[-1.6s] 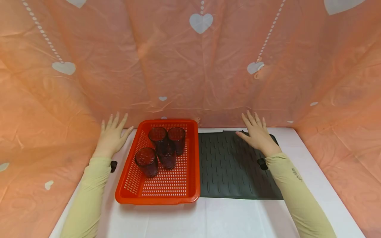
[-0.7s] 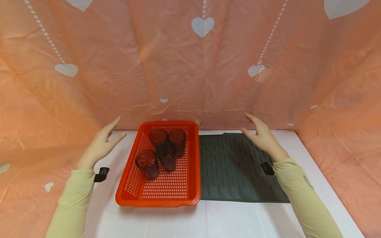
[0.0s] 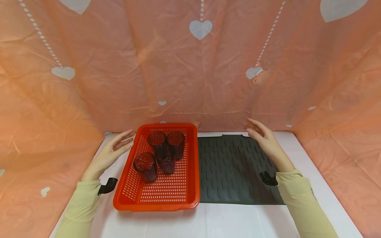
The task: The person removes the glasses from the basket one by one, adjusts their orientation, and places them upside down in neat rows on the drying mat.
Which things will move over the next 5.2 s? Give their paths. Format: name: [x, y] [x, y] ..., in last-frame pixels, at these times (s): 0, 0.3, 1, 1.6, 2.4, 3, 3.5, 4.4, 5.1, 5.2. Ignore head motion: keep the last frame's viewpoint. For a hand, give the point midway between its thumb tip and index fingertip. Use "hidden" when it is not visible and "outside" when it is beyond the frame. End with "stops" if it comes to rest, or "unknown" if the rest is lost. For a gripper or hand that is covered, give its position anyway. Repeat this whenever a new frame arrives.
dark purple translucent glass: [146, 167] [146, 167] [146, 167] [146, 167] [145, 165] [145, 166] [141, 166] [146, 166] [163, 153] [166, 151]
left hand: [130, 138] [133, 142] [140, 147] [146, 160] [146, 160] [146, 163] [142, 163] [142, 161] [152, 147] [154, 145]
right hand: [245, 124] [246, 127] [244, 134] [242, 138] [242, 140] [241, 141] [240, 142] [234, 143] stops

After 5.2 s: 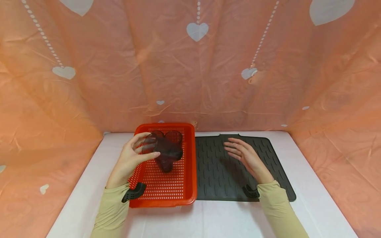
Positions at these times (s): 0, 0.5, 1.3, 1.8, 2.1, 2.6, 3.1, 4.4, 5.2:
dark purple translucent glass: [164, 148] [171, 140] [189, 132] [197, 134] [201, 134] [203, 135] [204, 135] [218, 136] [231, 137]
left hand: [152, 143] [157, 135] [172, 128] [181, 131] [185, 130] [188, 130] [189, 131] [187, 132] [171, 129]
right hand: [229, 140] [226, 140] [221, 134] [216, 131] [215, 130] [212, 130] [210, 133] [223, 131] [237, 131]

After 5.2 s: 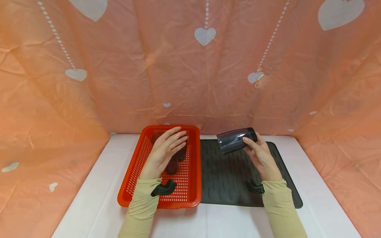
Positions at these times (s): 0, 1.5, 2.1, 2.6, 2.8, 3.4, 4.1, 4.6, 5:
dark purple translucent glass: [236, 140] [256, 153] [265, 154] [272, 156] [273, 157] [280, 158] [282, 160] stops
left hand: [177, 131] [146, 139] [146, 142] [148, 143] [150, 143] [156, 143] [158, 144] [160, 144] [165, 149]
right hand: [243, 134] [263, 148] [272, 148] [276, 147] [278, 148] [283, 151] [284, 152] stops

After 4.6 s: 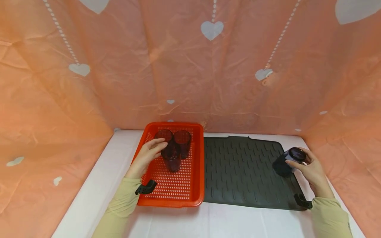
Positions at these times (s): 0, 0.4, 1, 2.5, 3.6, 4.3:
left hand: [163, 142] [168, 147] [170, 151] [172, 152] [171, 153] [168, 151]

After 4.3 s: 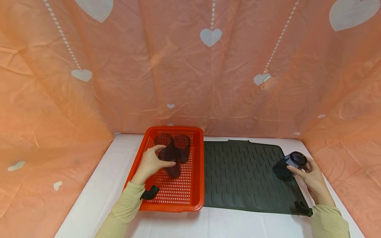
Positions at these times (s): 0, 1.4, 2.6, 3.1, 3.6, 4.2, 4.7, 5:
dark purple translucent glass: [170, 162] [175, 147] [198, 141] [204, 133] [209, 133] [215, 134] stops
left hand: [168, 155] [159, 140] [181, 137] [187, 130] [194, 130] [199, 129] stops
right hand: [292, 162] [291, 162] [291, 161] [290, 160] [291, 160] [296, 145] [286, 136] [277, 135]

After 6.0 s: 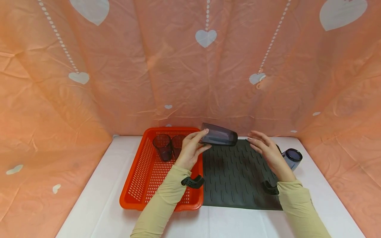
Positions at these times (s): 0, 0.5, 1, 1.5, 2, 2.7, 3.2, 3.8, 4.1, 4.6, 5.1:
dark purple translucent glass: [219, 135] [221, 137] [223, 139] [224, 140] [226, 140] [233, 139] [238, 138] [249, 139] [256, 140] [262, 144] [264, 148]
left hand: [204, 132] [206, 134] [208, 135] [210, 136] [211, 136] [214, 140] [212, 139] [198, 136] [190, 135] [169, 132] [159, 133]
right hand: [250, 135] [242, 137] [236, 138] [233, 138] [231, 140] [239, 139] [246, 136] [257, 135] [264, 137] [272, 140] [273, 144]

